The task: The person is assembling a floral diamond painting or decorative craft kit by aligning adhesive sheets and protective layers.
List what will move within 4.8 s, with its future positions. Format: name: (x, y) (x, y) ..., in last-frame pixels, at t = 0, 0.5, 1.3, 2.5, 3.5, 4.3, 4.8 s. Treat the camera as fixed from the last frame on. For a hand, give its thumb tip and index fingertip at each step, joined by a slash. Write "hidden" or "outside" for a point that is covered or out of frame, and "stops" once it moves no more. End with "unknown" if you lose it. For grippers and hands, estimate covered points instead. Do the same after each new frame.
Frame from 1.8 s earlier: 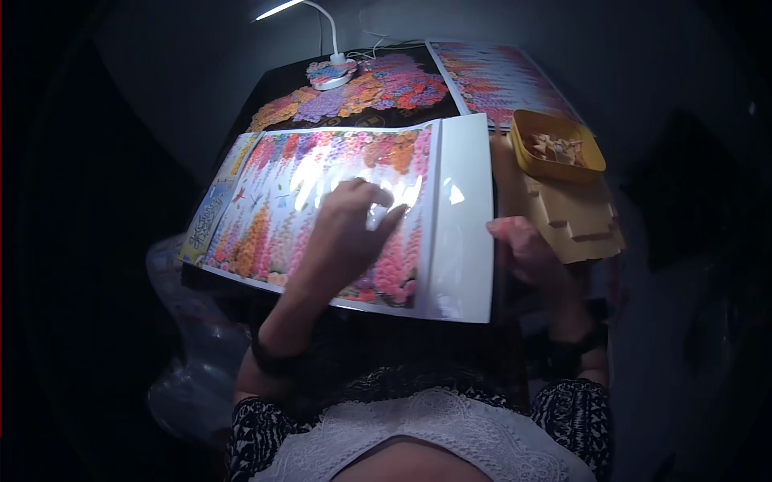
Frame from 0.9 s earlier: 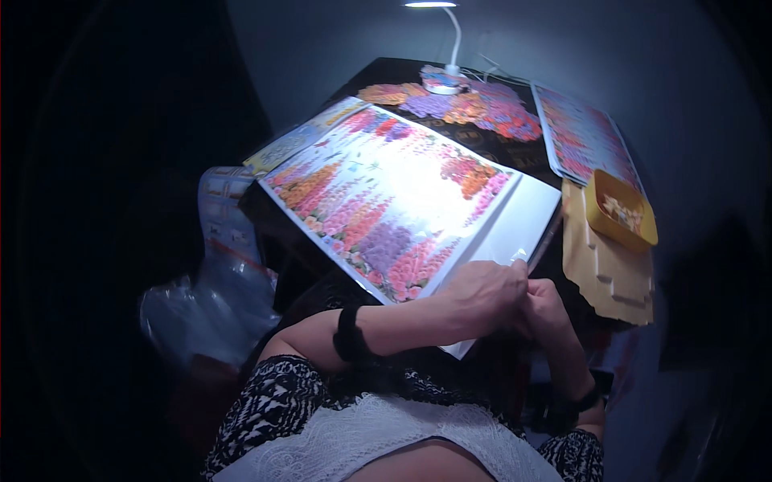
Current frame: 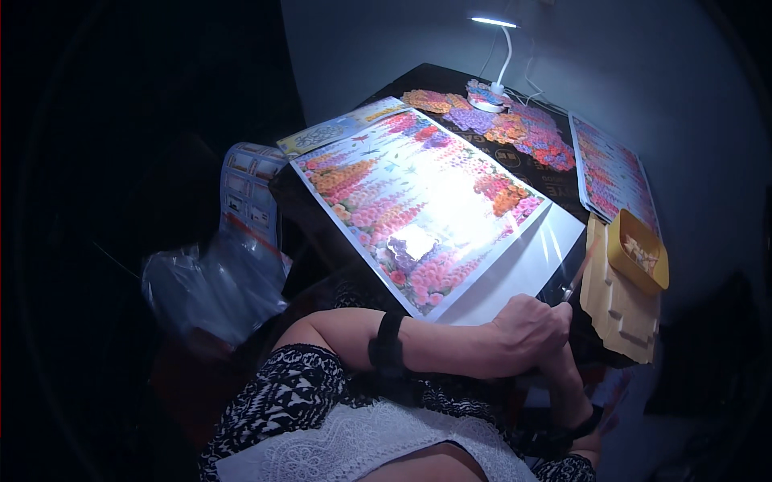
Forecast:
floral sticker sheet pack in clear sleeve: (422, 214) (435, 196) (459, 166) (414, 155) (441, 172) (471, 163) (456, 169)
left hand: (548, 327)/(545, 320) (569, 304)/(560, 281) (458, 200)/(462, 195) (484, 261)/(489, 245) (500, 287)/(511, 270) (505, 269)/(517, 256) (482, 257)/(501, 238)
right hand: (523, 325)/(529, 317) (541, 281)/(546, 290) (542, 275)/(548, 255) (536, 268)/(536, 247) (552, 288)/(555, 262) (526, 227)/(534, 200) (561, 205)/(556, 196)

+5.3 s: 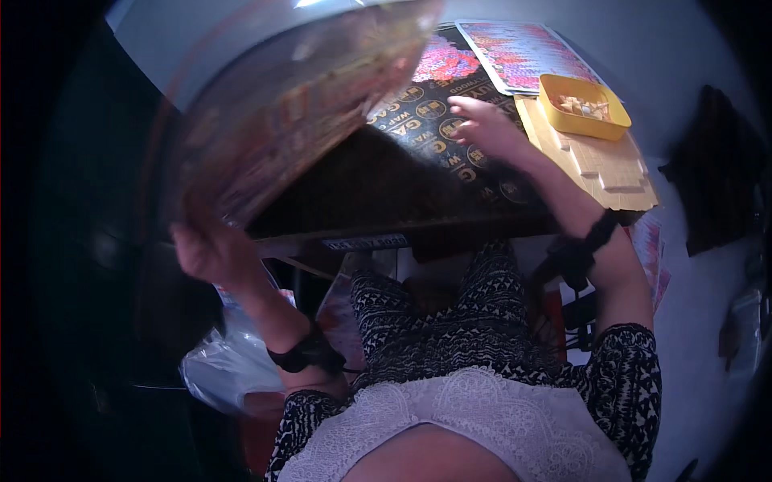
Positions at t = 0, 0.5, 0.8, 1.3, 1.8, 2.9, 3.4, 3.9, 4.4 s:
floral sticker sheet pack in clear sleeve: (296, 114) (184, 196) (169, 285) (273, 267) (431, 221) (430, 186) (417, 186) (409, 198) (405, 197)
thin red adhesive liner strip: (181, 87) (91, 77) hidden (181, 12) (418, 146) (427, 153) stops
left hand: (195, 197)/(189, 183) (78, 371)/(77, 358) unknown
right hand: (460, 129)/(453, 97) (338, 185)/(331, 182) (323, 267)/(313, 268) (413, 269)/(400, 267) (525, 241)/(519, 233) (457, 197)/(444, 161) (451, 199)/(435, 162) (426, 147)/(426, 145) (416, 139)/(416, 137)

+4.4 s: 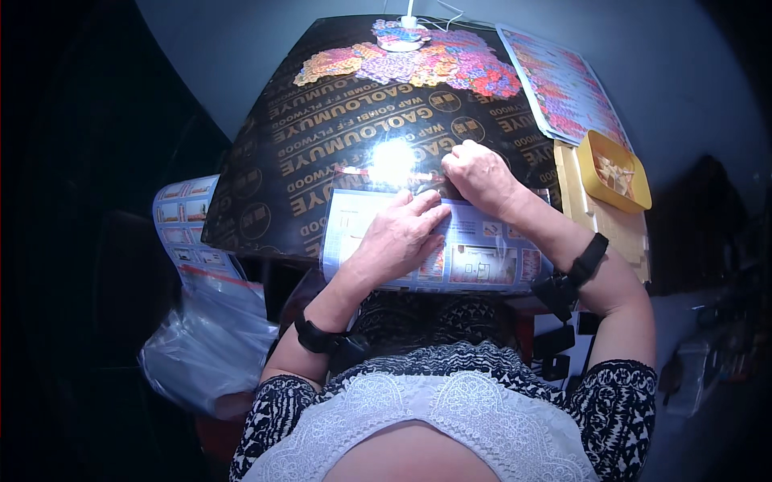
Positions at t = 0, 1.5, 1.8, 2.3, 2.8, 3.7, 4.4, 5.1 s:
floral sticker sheet pack in clear sleeve: (437, 251) (466, 230) (475, 224) (479, 225) (480, 227) (454, 251) (445, 257) (445, 257)
thin red adhesive liner strip: (439, 176) (538, 132) (635, 92) hidden hidden hidden hidden hidden
left hand: (434, 239)/(446, 209) (444, 224)/(458, 196) (451, 218)/(467, 189) (455, 219)/(473, 190) (455, 220)/(472, 191) (443, 237)/(455, 208) (440, 244)/(453, 214) (441, 246)/(448, 217)
right hand: (453, 173)/(452, 169) (562, 85)/(564, 87) (646, 121)/(645, 120) (644, 163)/(644, 164) (643, 163)/(633, 156) (532, 170)/(535, 173) (493, 184)/(494, 186) (457, 190)/(449, 185)

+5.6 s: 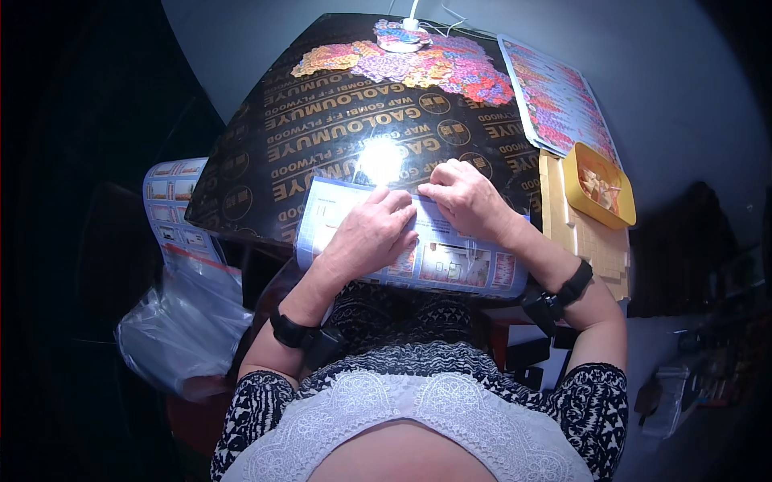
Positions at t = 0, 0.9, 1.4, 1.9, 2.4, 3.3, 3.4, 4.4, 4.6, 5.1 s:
floral sticker sheet pack in clear sleeve: (413, 249) (410, 246) (415, 241) (413, 240) (415, 235) (434, 229) (438, 230) (438, 235) (437, 236) (445, 230)
left hand: (410, 237)/(411, 211) (409, 235)/(409, 214) (304, 165)/(302, 147) (314, 169)/(317, 164) (286, 163)/(300, 163) (342, 140)/(331, 152) (349, 133)/(340, 145) (438, 169)/(430, 172) (440, 169)/(432, 172) (452, 185)/(437, 182)
right hand: (439, 198)/(426, 191) (425, 215)/(415, 197) (429, 208)/(412, 186) (427, 204)/(411, 183) (428, 206)/(407, 184) (434, 198)/(413, 175) (436, 199)/(416, 176) (535, 205)/(531, 198) (537, 207)/(535, 204) (546, 209)/(546, 207)

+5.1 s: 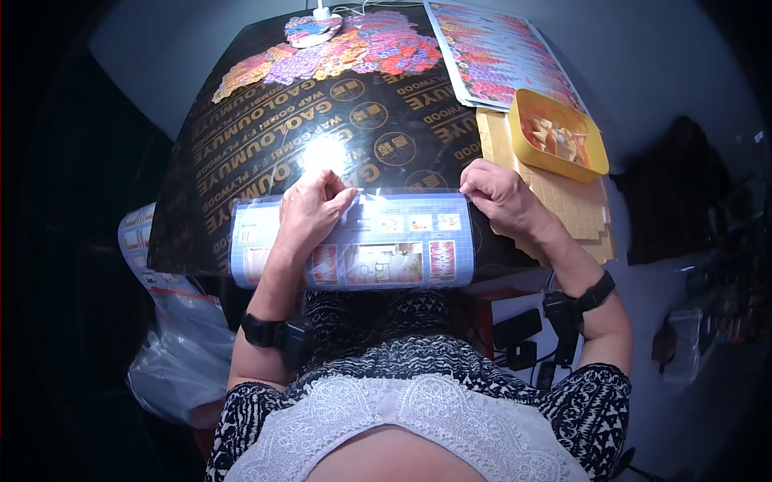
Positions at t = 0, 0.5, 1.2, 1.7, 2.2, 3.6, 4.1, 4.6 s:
floral sticker sheet pack in clear sleeve: (350, 246) (351, 242) (346, 255) (328, 270) (334, 270) (292, 318) (292, 364) (208, 375)
left hand: (351, 193)/(336, 194) (363, 203)/(338, 192) (361, 210)/(333, 201) (282, 228)/(264, 192) (267, 224)/(228, 196) (162, 294)/(160, 270) (187, 374)/(188, 338) (174, 355)/(172, 340)
right hand: (472, 192)/(469, 191) (479, 189)/(477, 185) (415, 260)/(429, 196) (414, 273)/(430, 208) (406, 261)/(425, 199) (277, 317)/(284, 295) (304, 475)/(270, 441) (316, 322)/(329, 296)

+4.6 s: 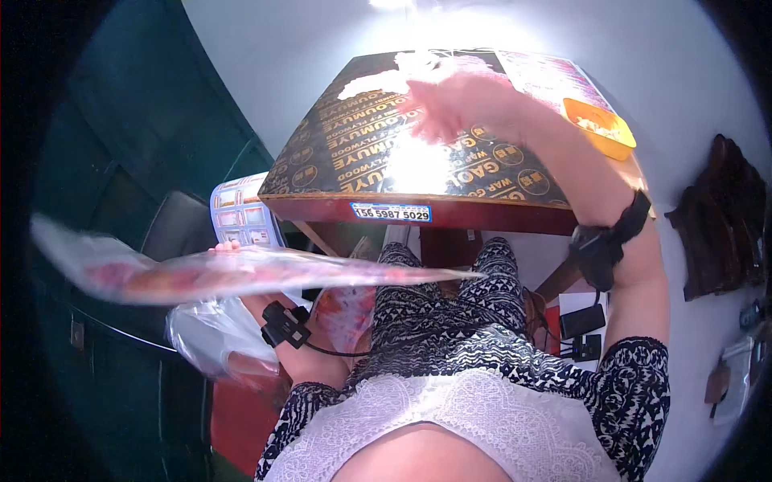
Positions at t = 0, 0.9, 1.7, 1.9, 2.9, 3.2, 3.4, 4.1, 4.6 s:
floral sticker sheet pack in clear sleeve: (247, 272) (316, 320) (321, 268) (320, 200) (328, 198) (312, 191) (308, 193) (311, 185) (320, 188)
left hand: (228, 232)/(235, 222) (237, 241)/(248, 232) (253, 241)/(262, 227) (307, 219)/(318, 205) (228, 145)/(236, 139) (215, 152)/(220, 148) (215, 163)/(220, 159) (213, 167)/(220, 164) (238, 145)/(246, 142)
right hand: (419, 96)/(429, 123) (405, 262)/(403, 277) (347, 178)/(337, 183) (333, 112)/(323, 117) (351, 120)/(348, 119) (388, 58)/(388, 63) (395, 105)/(403, 116) (404, 116)/(396, 103) (327, 115)/(333, 113)

